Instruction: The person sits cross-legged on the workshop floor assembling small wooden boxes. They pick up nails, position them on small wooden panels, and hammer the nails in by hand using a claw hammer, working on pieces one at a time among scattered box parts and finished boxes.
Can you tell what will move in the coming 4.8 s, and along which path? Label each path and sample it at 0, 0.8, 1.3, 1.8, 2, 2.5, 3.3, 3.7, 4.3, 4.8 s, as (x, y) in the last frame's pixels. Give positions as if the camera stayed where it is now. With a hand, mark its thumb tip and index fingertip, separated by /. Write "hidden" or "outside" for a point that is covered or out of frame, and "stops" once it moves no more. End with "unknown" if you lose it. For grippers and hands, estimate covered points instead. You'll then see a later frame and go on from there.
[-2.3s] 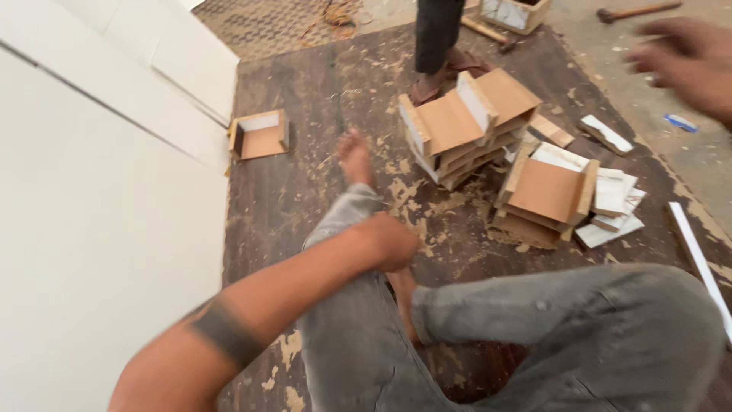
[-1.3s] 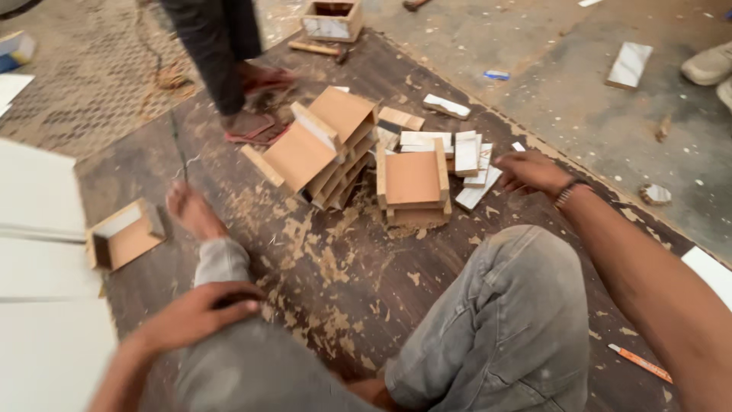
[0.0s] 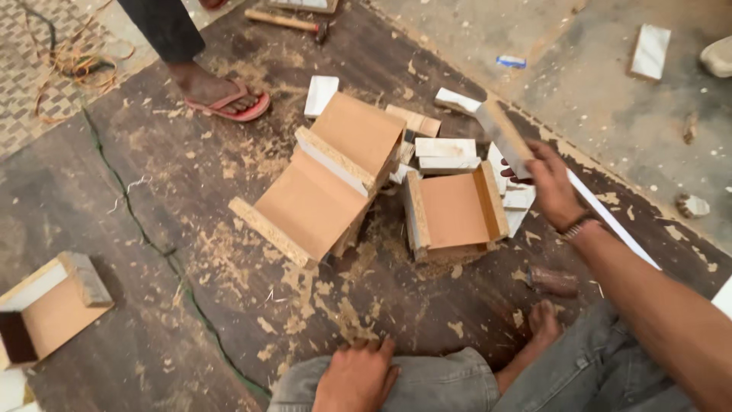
wooden-handled hammer with red collar: (286, 23) (286, 23) (286, 23) (286, 23) (286, 23) (286, 23) (286, 23) (286, 23) (404, 132) (450, 131)
small white marble-patterned panel: (504, 137) (522, 164) (533, 181) (527, 174) (524, 172) (516, 195) (493, 210) (491, 237) stops
U-shaped wooden box part with orange side: (454, 208) (454, 208) (454, 208) (454, 208) (454, 208) (454, 208) (434, 212) (411, 219) stops
stack of U-shaped wooden box parts: (452, 252) (452, 252) (452, 252) (452, 252) (452, 252) (452, 252) (430, 254) (403, 245) stops
right hand: (523, 165)/(515, 146) (554, 184)/(546, 176) (539, 186)/(535, 180) (537, 186)/(537, 174) (536, 188)/(536, 176) (516, 224)/(524, 189) (472, 226)/(461, 230) (442, 272)/(430, 257) (437, 155)/(439, 127) (486, 137)/(493, 141)

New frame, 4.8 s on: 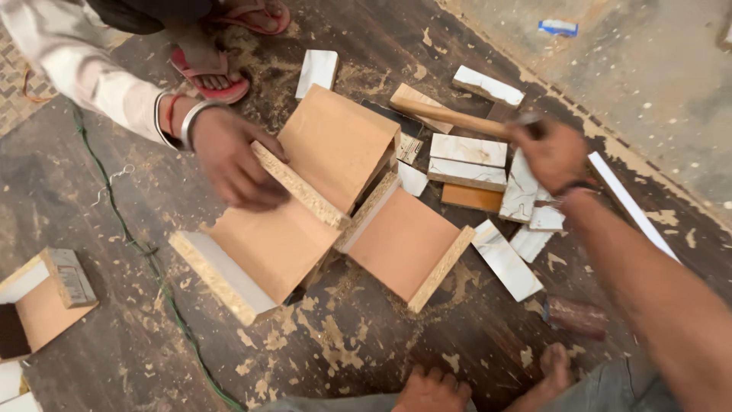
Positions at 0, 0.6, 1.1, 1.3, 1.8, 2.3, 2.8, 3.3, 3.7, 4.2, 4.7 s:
wooden-handled hammer with red collar: (469, 120) (658, 289) (650, 286) (599, 270) (595, 246) (556, 256) (552, 250) (636, 303) stops
small white marble-patterned panel: (506, 260) (506, 260) (506, 260) (506, 260) (506, 260) (506, 260) (506, 260) (500, 254) (590, 255) (556, 363) (557, 372)
U-shaped wooden box part with orange side: (405, 243) (405, 243) (405, 243) (405, 243) (405, 243) (402, 236) (400, 238) (484, 336) (481, 323) (480, 310) (476, 308)
left hand: (458, 402)/(449, 394) (465, 411)/(465, 381) (508, 392)/(469, 367) (508, 390)/(466, 372) outside/(447, 406) (436, 295)/(420, 267) (427, 287)/(417, 268) (479, 411)/(486, 385) (466, 386)/(478, 357) (465, 367)/(477, 343) (464, 363)/(476, 342)
right hand: (513, 130)/(521, 134) (664, 248)/(706, 244) (591, 222)/(594, 207) (560, 243)/(563, 234) (560, 226)/(562, 215) (525, 249)/(529, 229) (532, 247)/(538, 233) (503, 270)/(521, 242) (540, 254)/(546, 239) (532, 327)/(543, 313) (518, 330)/(521, 299)

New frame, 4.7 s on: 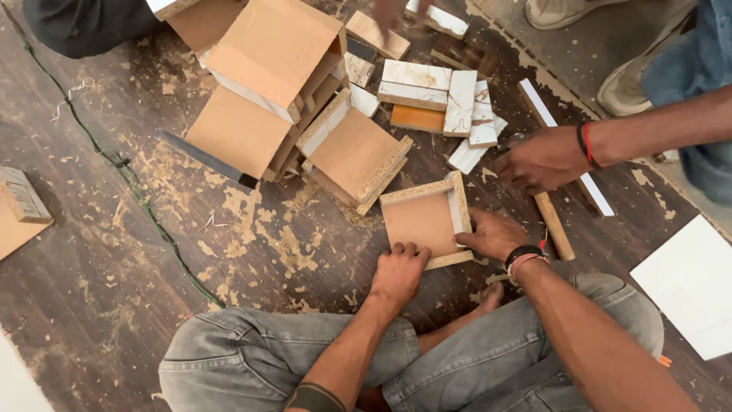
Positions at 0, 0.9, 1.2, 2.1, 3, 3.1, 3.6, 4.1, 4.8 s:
small white marble-patterned panel: (460, 211) (494, 67) stops
right hand: (457, 241)/(463, 218) (518, 221)/(523, 204) (501, 215)/(498, 199) (506, 222)/(511, 209) (508, 222)/(511, 209) (508, 222)/(511, 205) (508, 222)/(516, 207) (508, 222)/(510, 205) (511, 220)/(510, 204)

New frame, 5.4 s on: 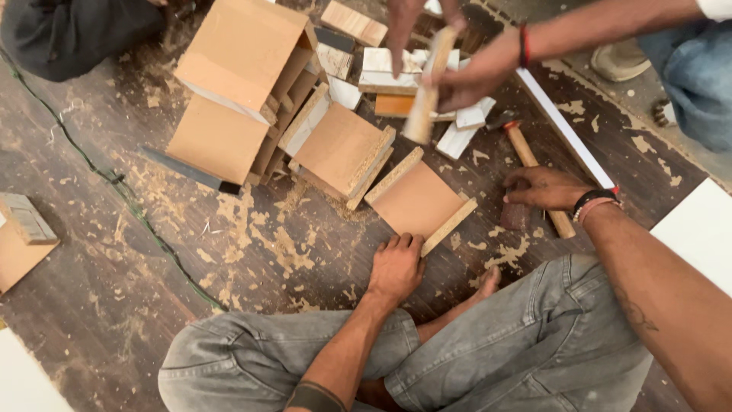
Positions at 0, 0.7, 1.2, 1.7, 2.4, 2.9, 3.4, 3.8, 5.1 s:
wooden-handled hammer with red collar: (532, 166) (532, 166) (532, 166) (535, 178) (548, 147) (549, 164) (545, 173) (537, 172) hidden
U-shaped wooden box part with orange side: (420, 201) (428, 200) (433, 205) (434, 230) (417, 221) (421, 219) (408, 223) (397, 249) (419, 239)
left hand: (423, 260)/(419, 242) (412, 229)/(403, 218) (408, 220)/(408, 223) (375, 218)/(397, 225) (375, 219)/(364, 210) (379, 221)/(370, 204) (369, 226)/(360, 209) (362, 229)/(359, 208) (436, 219)/(431, 181)
right hand: (507, 201)/(506, 187) (525, 189)/(535, 168) (502, 192)/(511, 171) (512, 199)/(526, 183) (536, 170)/(543, 164) (533, 176)/(538, 171) (509, 201)/(509, 184) (509, 199)/(509, 184) unknown

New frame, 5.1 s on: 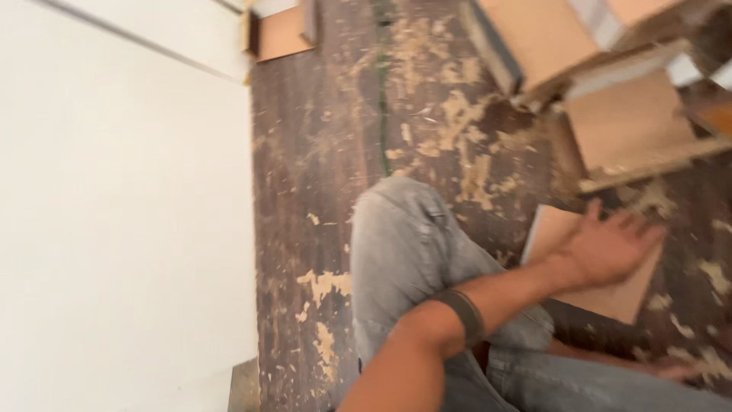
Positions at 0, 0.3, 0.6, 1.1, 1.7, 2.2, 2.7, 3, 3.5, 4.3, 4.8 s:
U-shaped wooden box part with orange side: (595, 265) (580, 251) (585, 276) (563, 272) (548, 255) (526, 227) (551, 246) (576, 262) (585, 260) (567, 254) (624, 283)
left hand: (635, 263)/(671, 225) (643, 307)/(664, 251) (627, 323)/(661, 254) (607, 280)/(617, 241) (589, 264)/(604, 218) (552, 209)/(567, 185) (594, 236)/(603, 207) (648, 251)/(632, 225) (650, 244)/(622, 218) (611, 245)/(609, 209) (673, 267)/(654, 247)

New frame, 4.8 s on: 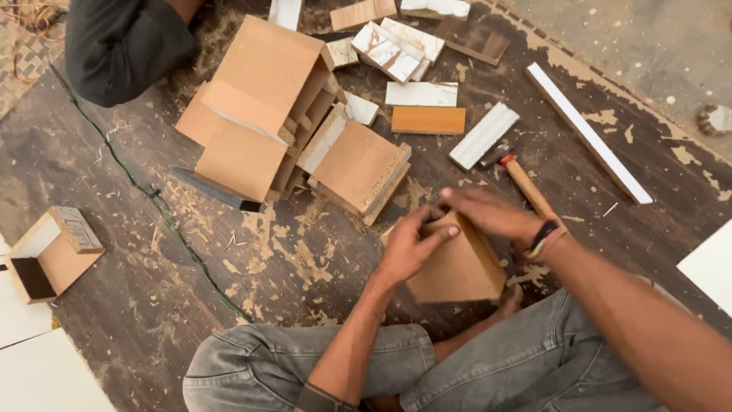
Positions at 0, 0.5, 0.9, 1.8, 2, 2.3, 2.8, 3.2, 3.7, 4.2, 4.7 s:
U-shaped wooden box part with orange side: (448, 261) (458, 262) (460, 266) (457, 271) (455, 273) (457, 256) (428, 225) (434, 212) (441, 270) (437, 270) (436, 263)
left hand: (456, 233)/(444, 223) (470, 238)/(456, 229) (470, 237)/(455, 232) (463, 238)/(446, 238) (458, 240)/(443, 237) (439, 224)/(432, 230) (392, 200)/(394, 205) (377, 198)/(400, 201) (400, 208)/(406, 213) (389, 215)/(401, 228) (398, 212)/(406, 217)
right hand: (451, 189)/(450, 199) (454, 188)/(459, 216) (449, 191)/(457, 219) (442, 195)/(446, 220) (439, 194)/(443, 219) (446, 188)/(447, 203) (462, 171)/(457, 176) (448, 177)/(450, 172) (417, 242)/(421, 223) (401, 253)/(416, 241) (415, 232)/(426, 218)

